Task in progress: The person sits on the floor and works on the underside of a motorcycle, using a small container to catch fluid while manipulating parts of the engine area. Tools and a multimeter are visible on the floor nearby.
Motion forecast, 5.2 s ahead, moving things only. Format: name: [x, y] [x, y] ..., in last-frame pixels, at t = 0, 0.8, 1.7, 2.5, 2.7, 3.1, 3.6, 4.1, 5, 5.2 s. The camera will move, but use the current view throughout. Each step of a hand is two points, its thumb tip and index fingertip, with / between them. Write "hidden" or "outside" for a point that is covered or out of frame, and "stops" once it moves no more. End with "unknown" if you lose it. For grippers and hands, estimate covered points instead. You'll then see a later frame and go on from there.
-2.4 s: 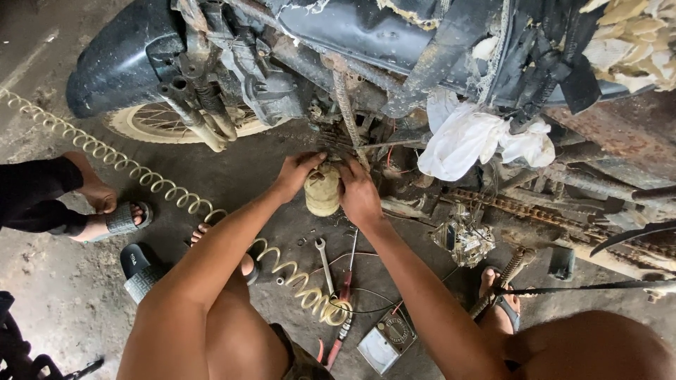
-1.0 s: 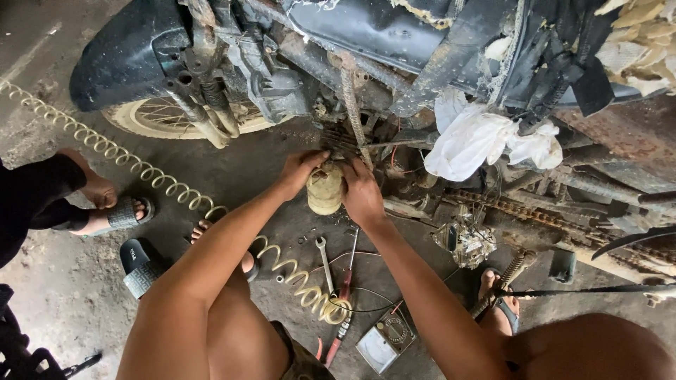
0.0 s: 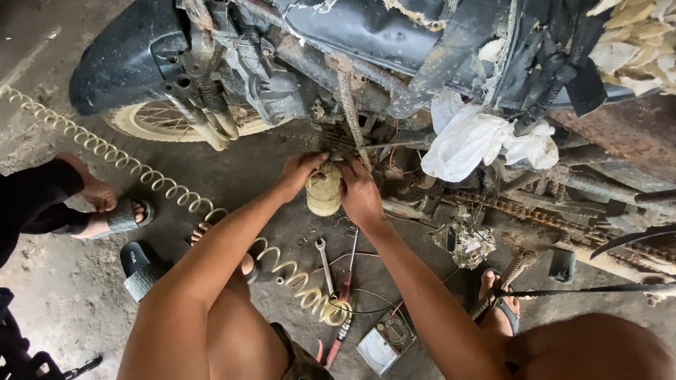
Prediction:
left hand: [328, 153]/[326, 154] [326, 153]/[328, 155] [327, 152]/[327, 155] [307, 141]/[322, 157] [311, 144]/[322, 161] [318, 143]/[322, 162] [314, 144]/[323, 158] [318, 148]/[320, 157] [335, 174]/[323, 160] [337, 176]/[325, 161]

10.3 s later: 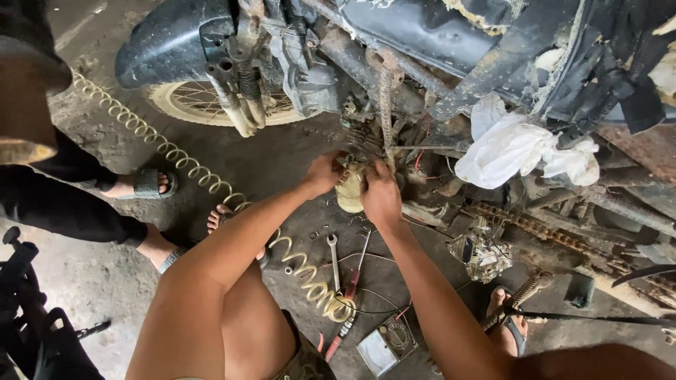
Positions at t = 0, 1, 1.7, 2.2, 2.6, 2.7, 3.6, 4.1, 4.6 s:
small dirty beige container: [351, 189] [351, 186] [356, 185] [356, 185] [361, 183] [364, 182] stops
left hand: [345, 168]/[348, 155] [352, 149]/[347, 154] [352, 152]/[346, 155] [352, 151]/[347, 157] [356, 151]/[347, 155] stops
right hand: [365, 179]/[365, 172] [363, 180]/[363, 172] [374, 226]/[372, 223] [407, 283]/[404, 276] [516, 272]/[522, 264] [517, 278]/[531, 269] outside outside/[642, 230] outside/[639, 246]

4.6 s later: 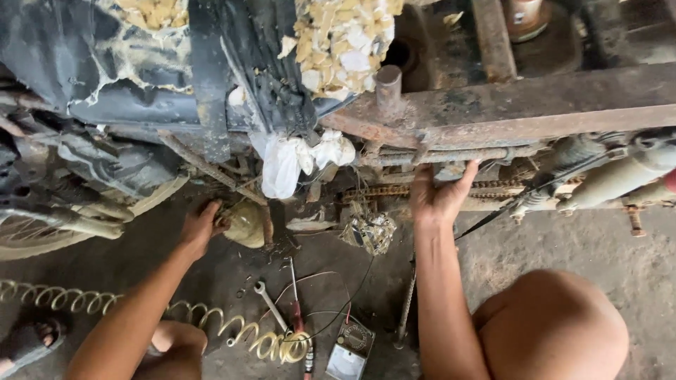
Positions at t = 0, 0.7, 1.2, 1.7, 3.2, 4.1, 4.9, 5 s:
small gray block-shaped part: [448, 172] [444, 174] hidden hidden hidden hidden [338, 285] [338, 285]
right hand: [474, 155]/[449, 172] [440, 162]/[442, 152] [439, 158]/[453, 158] [442, 160]/[468, 161] [485, 166]/[456, 165] [374, 214]/[366, 230] [328, 251]/[339, 246] [337, 251]/[341, 247]

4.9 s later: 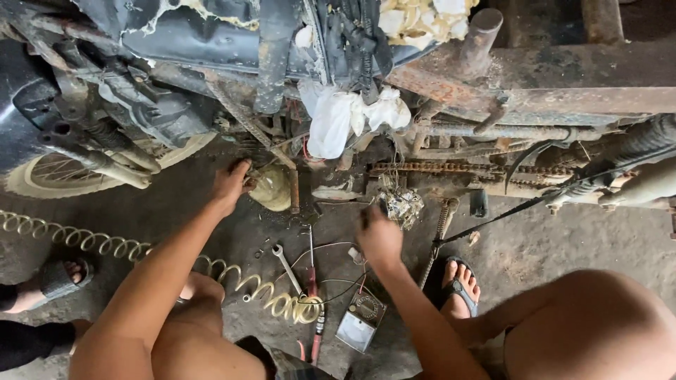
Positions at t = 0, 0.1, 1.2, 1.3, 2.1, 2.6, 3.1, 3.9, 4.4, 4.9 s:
small dirty beige container: [270, 187] [270, 188] [261, 191] [262, 190] [258, 194] stops
right hand: [354, 221]/[364, 217] [363, 221]/[367, 218] [276, 178]/[267, 165] [275, 179]/[268, 165] [272, 178]/[266, 164] [270, 178]/[265, 165] [269, 178]/[267, 165] [273, 180]/[268, 165] [272, 179]/[268, 165] [255, 188]/[249, 178]

